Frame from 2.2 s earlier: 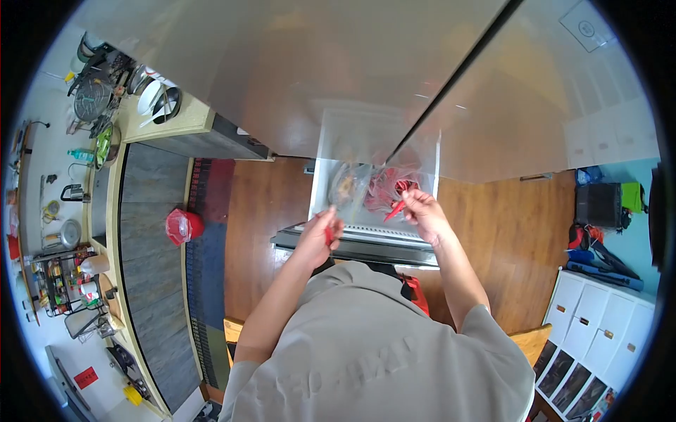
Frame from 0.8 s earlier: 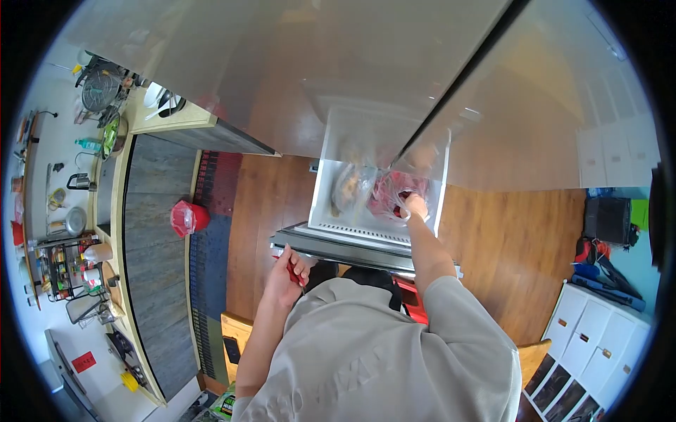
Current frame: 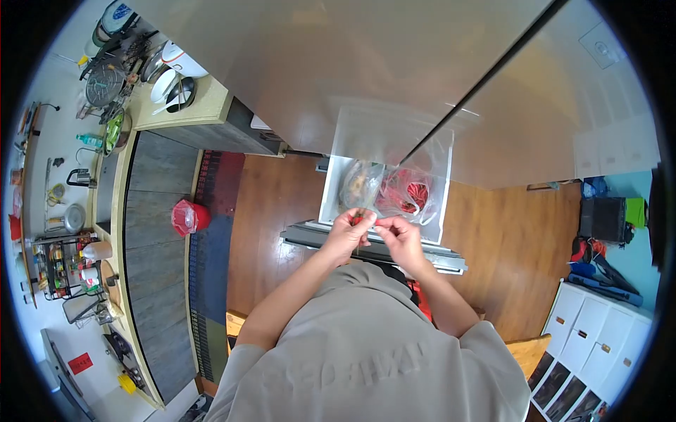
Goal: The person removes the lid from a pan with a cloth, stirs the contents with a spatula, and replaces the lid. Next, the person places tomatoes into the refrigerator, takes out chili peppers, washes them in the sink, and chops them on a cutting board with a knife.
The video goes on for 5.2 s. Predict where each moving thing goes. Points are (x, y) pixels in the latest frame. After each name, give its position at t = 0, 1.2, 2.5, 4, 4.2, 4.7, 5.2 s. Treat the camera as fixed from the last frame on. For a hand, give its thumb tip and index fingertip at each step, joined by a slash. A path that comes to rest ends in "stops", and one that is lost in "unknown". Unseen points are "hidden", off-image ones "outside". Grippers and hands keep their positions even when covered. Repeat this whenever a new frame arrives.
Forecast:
red chili peppers: (362, 224) (291, 250) (255, 281) (117, 237) (108, 234) (98, 213) (103, 184)
refrigerator drawer: (378, 224) (378, 224) (385, 180) hidden hidden hidden hidden
left hand: (373, 213)/(372, 218) (284, 232)/(290, 237) (235, 267)/(248, 269) (114, 236)/(115, 233) (105, 233)/(106, 229) (95, 216)/(96, 214) (101, 185)/(102, 184)
right hand: (378, 229)/(378, 225) (407, 214)/(421, 197) (395, 205)/(401, 198) (115, 186)/(116, 186) (102, 179)/(104, 179) (89, 153)/(89, 152) (91, 174)/(89, 177)

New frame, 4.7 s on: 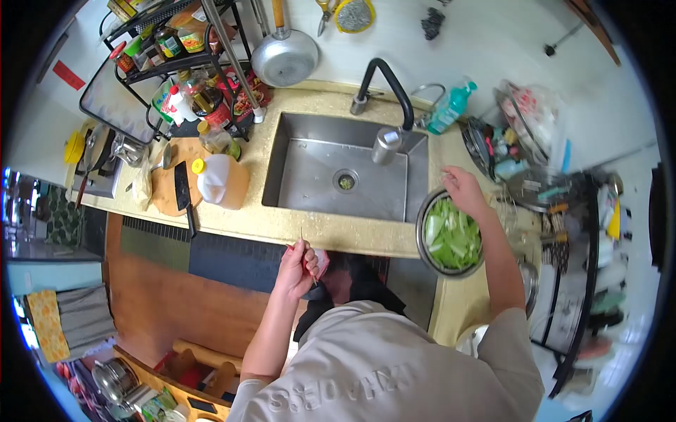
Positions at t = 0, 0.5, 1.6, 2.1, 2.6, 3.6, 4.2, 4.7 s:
red chili peppers: (308, 268) (365, 170) (362, 165) (366, 160) (368, 171) (366, 150) hidden hidden
left hand: (299, 239)/(305, 249) (362, 156)/(364, 161) (345, 153)/(363, 151) (350, 154)/(365, 158) (351, 155)/(361, 157) (367, 166)/(367, 170) (354, 156)/(368, 162) (355, 158)/(375, 160)
right hand: (444, 182)/(443, 170) (385, 103)/(379, 92) (362, 147)/(358, 156) (370, 142)/(365, 149) (365, 161)/(368, 165) (370, 145)/(367, 147) (365, 150)/(365, 163) (368, 148)/(364, 158)

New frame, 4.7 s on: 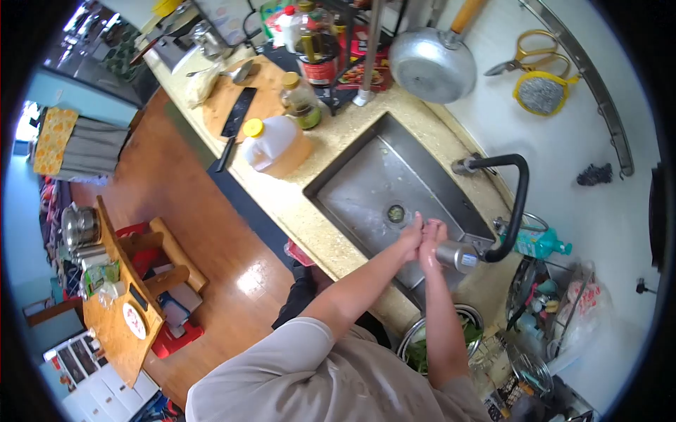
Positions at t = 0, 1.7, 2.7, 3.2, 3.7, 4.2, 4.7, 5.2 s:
red chili peppers: hidden (387, 210) (371, 241) (341, 249) (225, 225) (169, 211) (188, 146) (209, 122)
black cleaver: (237, 119) (237, 119) (237, 119) (237, 119) (237, 119) (237, 119) (237, 118) (264, 125)
left hand: (419, 215)/(434, 231) (397, 216)/(390, 220) (374, 261)/(375, 256) (362, 253)/(358, 265) (273, 259)/(268, 255) (171, 214)/(170, 213) (188, 147)/(188, 148) (231, 107)/(239, 103)
right hand: (438, 222)/(426, 226) (427, 265)/(433, 255) (354, 377)/(347, 342) (384, 356)/(362, 332) (312, 302)/(328, 290) (193, 241)/(205, 234) (213, 155)/(227, 143) (238, 155)/(247, 150)

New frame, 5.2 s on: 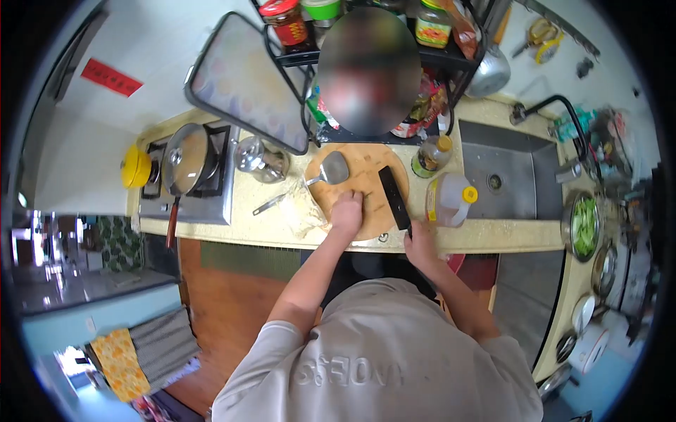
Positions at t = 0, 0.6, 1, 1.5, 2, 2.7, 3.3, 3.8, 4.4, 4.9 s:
red chili peppers: (358, 232) (359, 190) (354, 193) (359, 195) stops
black cleaver: (395, 197) (397, 208) (401, 208) (390, 213) (390, 216) (389, 213) (395, 212) (399, 214) (390, 219) (390, 219)
left hand: (357, 205)/(359, 197) (358, 199)/(355, 195) (383, 212)/(376, 196) (376, 214)/(369, 211) (377, 214)/(372, 212) (363, 217)/(358, 216) (361, 198)/(355, 194) (376, 212)/(371, 210) (374, 211)/(370, 212) (368, 216)/(364, 215)
right hand: (408, 234)/(411, 225) (396, 243)/(403, 237) (403, 244)/(410, 235) (399, 247)/(404, 246) (398, 248)/(402, 248) (400, 247)/(402, 247) (403, 244)/(408, 245) (407, 248)/(412, 249) (400, 253)/(405, 252) (402, 253)/(405, 251)

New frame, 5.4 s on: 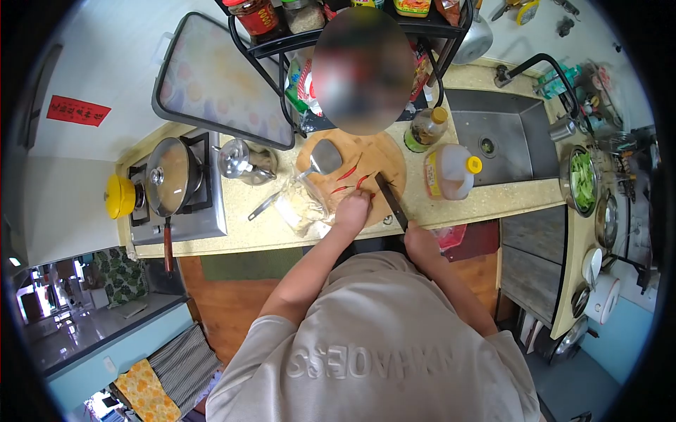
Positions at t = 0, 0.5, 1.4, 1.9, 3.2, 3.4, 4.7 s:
black cleaver: (391, 200) (387, 196) (384, 190) (388, 190) (383, 190) (380, 191) (386, 191)
left hand: (370, 204)/(365, 200) (358, 200)/(354, 195) (362, 198)/(359, 198) (346, 187)/(346, 183) (362, 186)/(361, 186) (365, 186)/(362, 185) (349, 179)/(350, 177)
right hand: (411, 234)/(414, 231) (406, 231)/(409, 227) (404, 224)/(404, 220) (404, 224)/(406, 219) (400, 223)/(400, 219) (394, 223)/(395, 219) (403, 228)/(404, 223)

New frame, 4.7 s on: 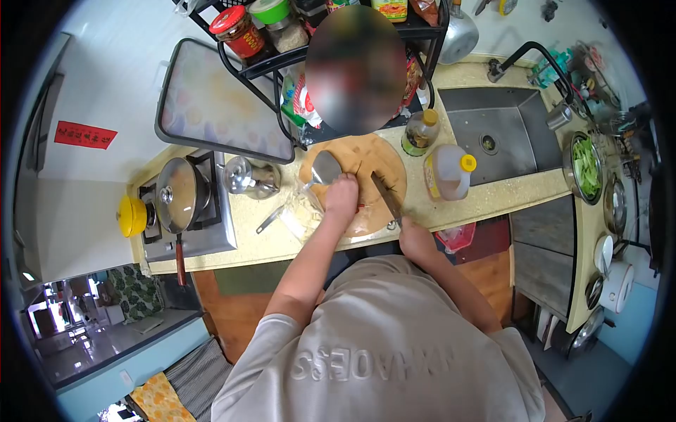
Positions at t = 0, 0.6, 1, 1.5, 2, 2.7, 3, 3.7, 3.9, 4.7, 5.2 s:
black cleaver: (387, 196) (381, 199) (378, 201) (413, 203) (407, 192) (384, 173) (388, 178) stops
green chili stems: (390, 188) (390, 188) (390, 188) (388, 189) (390, 183) (374, 204) hidden hidden hidden hidden hidden
left hand: (349, 187)/(350, 185) (356, 196)/(357, 197) (361, 195)/(361, 195) (386, 185)/(378, 175) (384, 186)/(379, 182) (380, 202)/(376, 202) (419, 231)/(419, 223) (326, 220)/(315, 228) (324, 212)/(306, 225) (310, 232)/(307, 233) (320, 253)/(321, 251)
right hand: (405, 232)/(406, 227) (400, 231)/(403, 228) (395, 231)/(396, 228) (421, 236)/(425, 231) (412, 222)/(417, 220) (399, 190)/(408, 188) (428, 213)/(413, 214) (487, 238)/(476, 237) (471, 243)/(464, 248) (357, 229)/(362, 226) (362, 240)/(366, 235)

